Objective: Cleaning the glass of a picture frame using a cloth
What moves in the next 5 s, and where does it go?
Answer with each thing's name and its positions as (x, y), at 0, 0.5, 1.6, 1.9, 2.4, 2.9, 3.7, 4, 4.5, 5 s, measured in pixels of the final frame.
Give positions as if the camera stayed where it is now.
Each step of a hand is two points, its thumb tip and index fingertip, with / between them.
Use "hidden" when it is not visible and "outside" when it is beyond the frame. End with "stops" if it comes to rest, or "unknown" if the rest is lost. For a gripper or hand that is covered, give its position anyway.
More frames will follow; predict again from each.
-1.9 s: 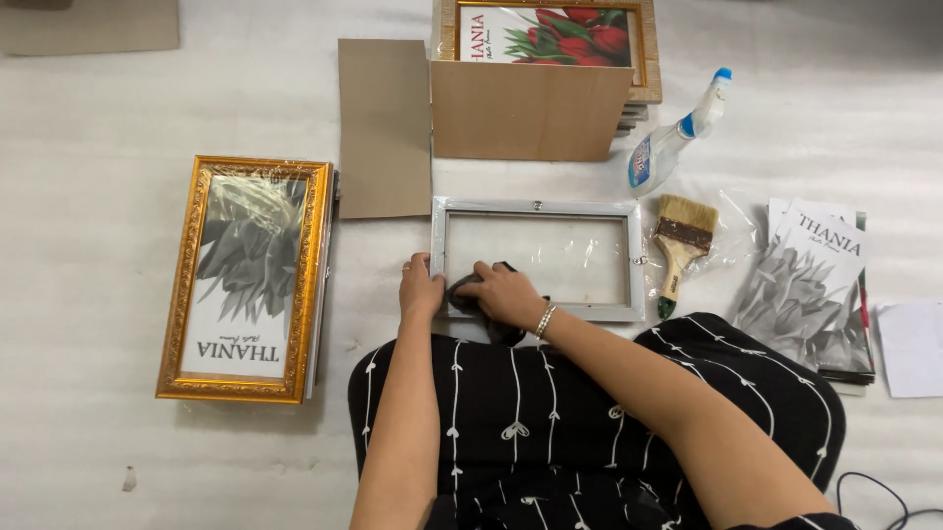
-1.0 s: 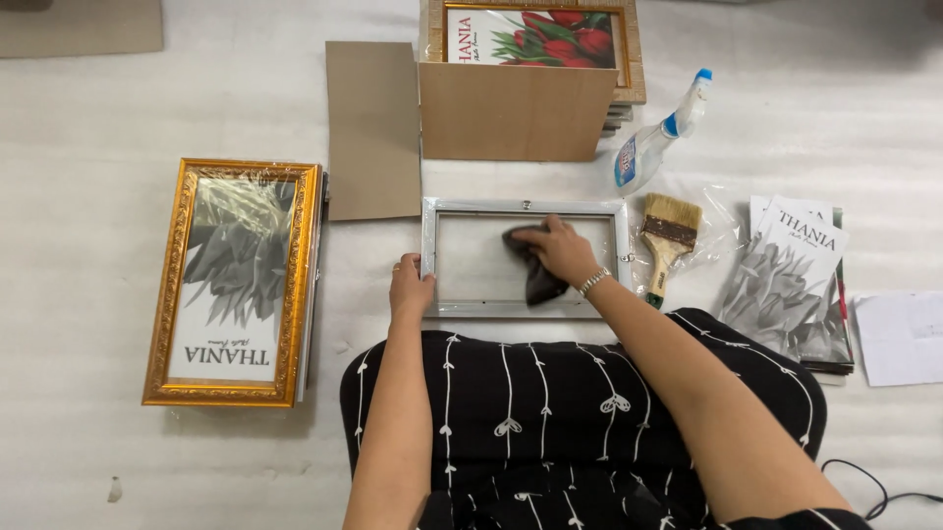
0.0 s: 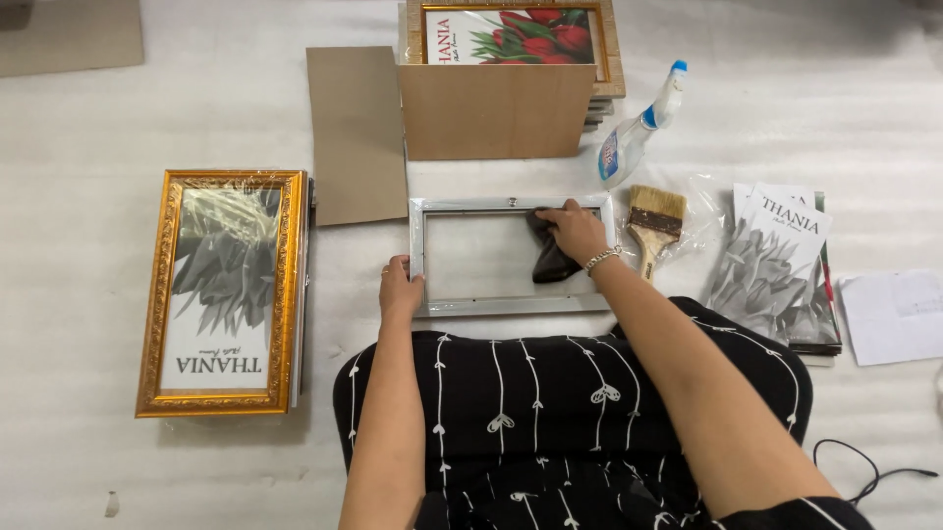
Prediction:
dark cleaning cloth: (554, 246) (578, 277) (563, 252) (562, 287) (565, 244) (482, 257) (570, 267) (547, 270) (443, 281) (596, 279)
right hand: (552, 231)/(539, 215) (580, 249)/(562, 248) (579, 230)/(589, 223) (582, 266)/(591, 274) (587, 224)/(604, 215) (499, 234)/(514, 217) (578, 250)/(579, 230) (562, 253)/(578, 235) (436, 269)/(433, 244) (599, 267)/(594, 249)

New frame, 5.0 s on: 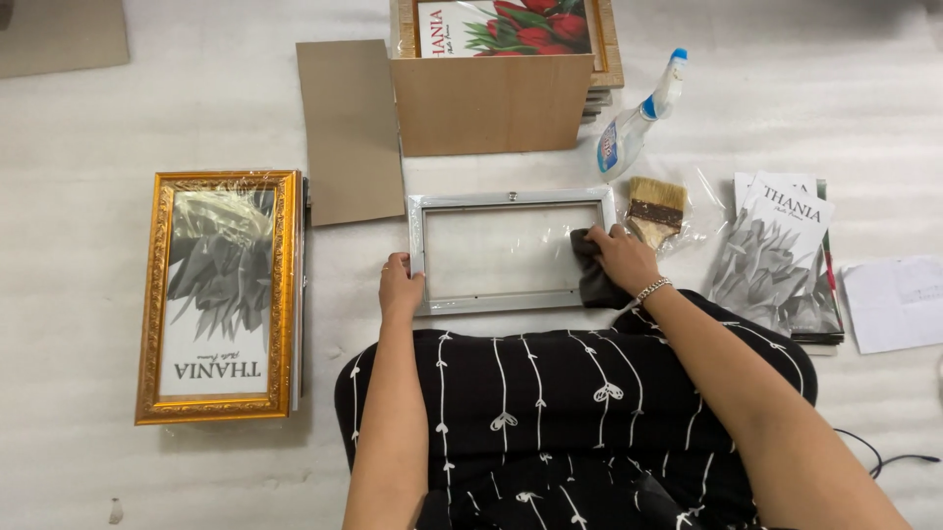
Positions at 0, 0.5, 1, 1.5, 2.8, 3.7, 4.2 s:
dark cleaning cloth: (597, 269) (488, 270) (561, 274) (546, 274) (588, 265) (471, 264) (572, 259)
right hand: (599, 257)/(594, 239) (475, 250)/(461, 250) (547, 251)/(536, 254) (534, 256)/(522, 263) (578, 256)/(571, 266) (455, 275)/(456, 280) (561, 269)/(556, 273)

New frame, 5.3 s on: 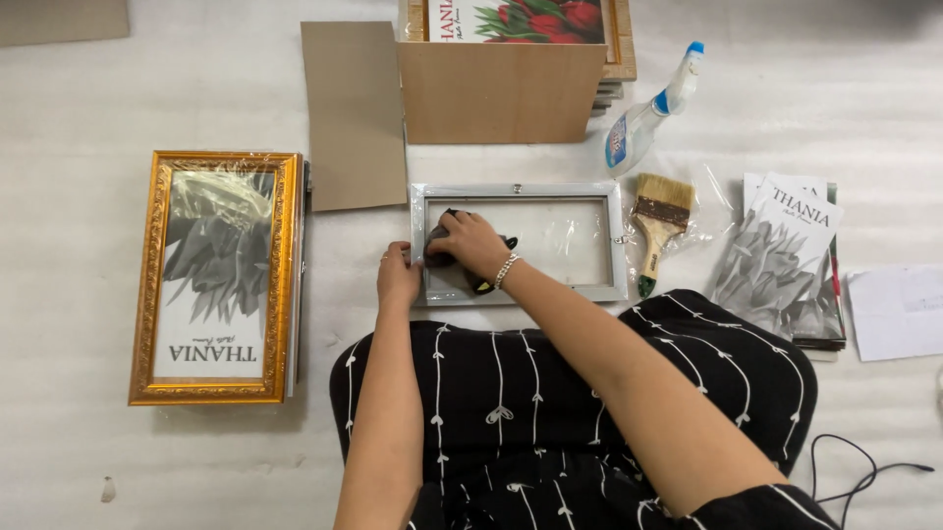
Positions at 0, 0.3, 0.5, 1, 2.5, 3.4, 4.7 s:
dark cleaning cloth: (463, 256) (570, 245) (608, 243) (458, 232) (450, 240) (593, 256) (543, 257)
right hand: (444, 241)/(434, 248) (555, 227)/(546, 238) (600, 222)/(587, 229) (439, 218)/(427, 221) (446, 216)/(434, 202) (596, 235)/(588, 222) (537, 233)/(525, 225)

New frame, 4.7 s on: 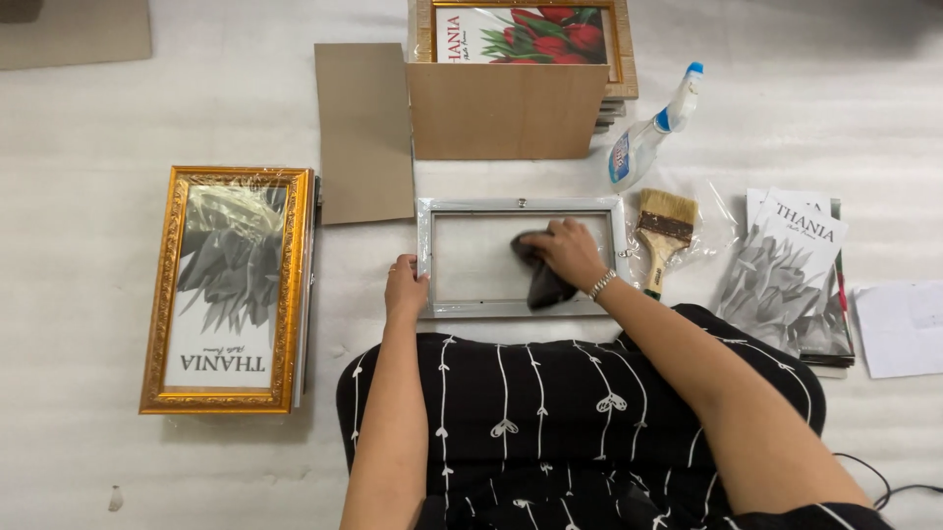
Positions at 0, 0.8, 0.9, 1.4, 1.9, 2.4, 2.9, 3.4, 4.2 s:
dark cleaning cloth: (544, 271) (499, 252) (493, 245) (476, 267) (462, 260) (462, 300) (461, 292) (426, 264) (422, 259)
left hand: (427, 278)/(415, 263) (429, 276)/(417, 262) (430, 276)/(417, 261) (429, 276)/(417, 260) (429, 277)/(417, 262) (417, 278)/(403, 262) (487, 277)/(458, 264) (451, 230)/(448, 216) (447, 243)/(448, 227)
right hand: (538, 247)/(526, 239) (492, 229)/(481, 222) (488, 222)/(478, 212) (466, 253)/(451, 253) (454, 237)/(439, 234) (444, 292)/(442, 258) (586, 296)/(584, 277) (574, 268)/(571, 259) (574, 263)/(571, 257)

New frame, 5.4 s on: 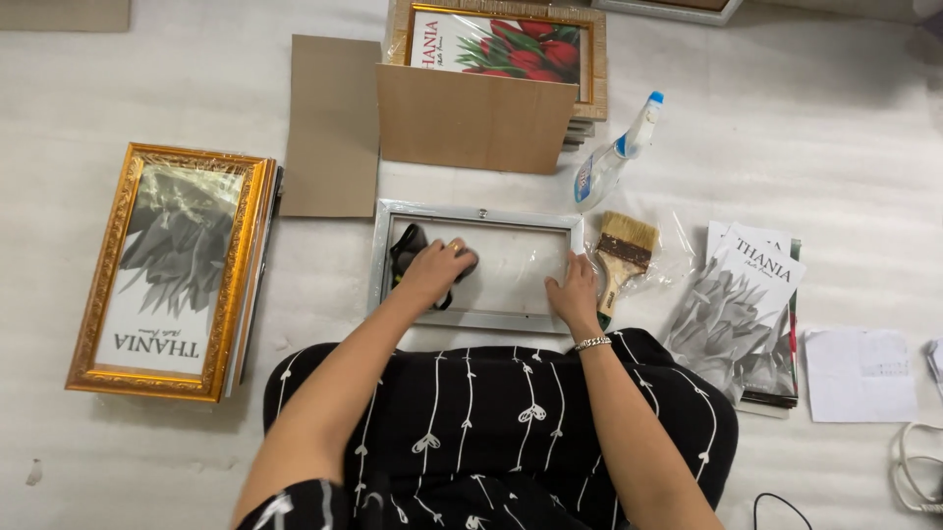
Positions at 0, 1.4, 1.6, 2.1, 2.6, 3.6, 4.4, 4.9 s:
dark cleaning cloth: (424, 264) (494, 254) (498, 253) (509, 267) (511, 264) (508, 292) (499, 267) (474, 255)
left hand: (449, 274)/(466, 263) (529, 252)/(539, 246) (534, 251)/(545, 243) (547, 260)/(552, 260) (557, 259)/(557, 262) (557, 300)/(552, 304) (527, 284)/(545, 263) (504, 260)/(519, 258)
right hand: (547, 282)/(571, 254) (553, 280)/(571, 252) (563, 281)/(575, 251) (563, 276)/(578, 251) (565, 275)/(580, 249) (584, 271)/(597, 251) (573, 273)/(581, 258) (572, 274)/(579, 257)

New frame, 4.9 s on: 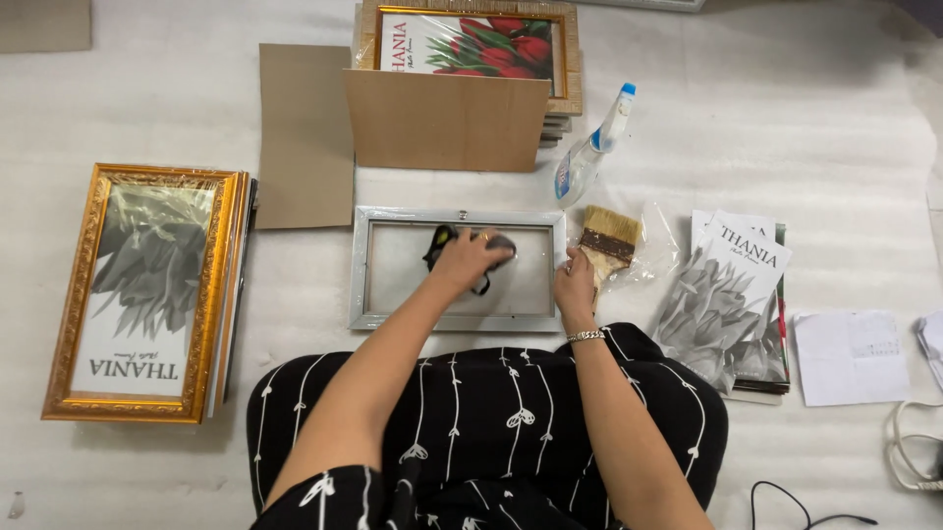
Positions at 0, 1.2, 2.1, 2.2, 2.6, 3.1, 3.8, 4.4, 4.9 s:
dark cleaning cloth: (461, 255) (409, 292) (377, 277) (381, 262) (362, 316) (379, 263) (392, 258) (356, 311) (408, 256)
left hand: (492, 258)/(506, 255) (424, 296)/(444, 300) (398, 275)/(413, 258) (400, 254)/(411, 236) (391, 302)/(398, 282) (398, 223)/(394, 222) (404, 210)/(399, 213) (388, 293)/(396, 293) (437, 260)/(450, 242)

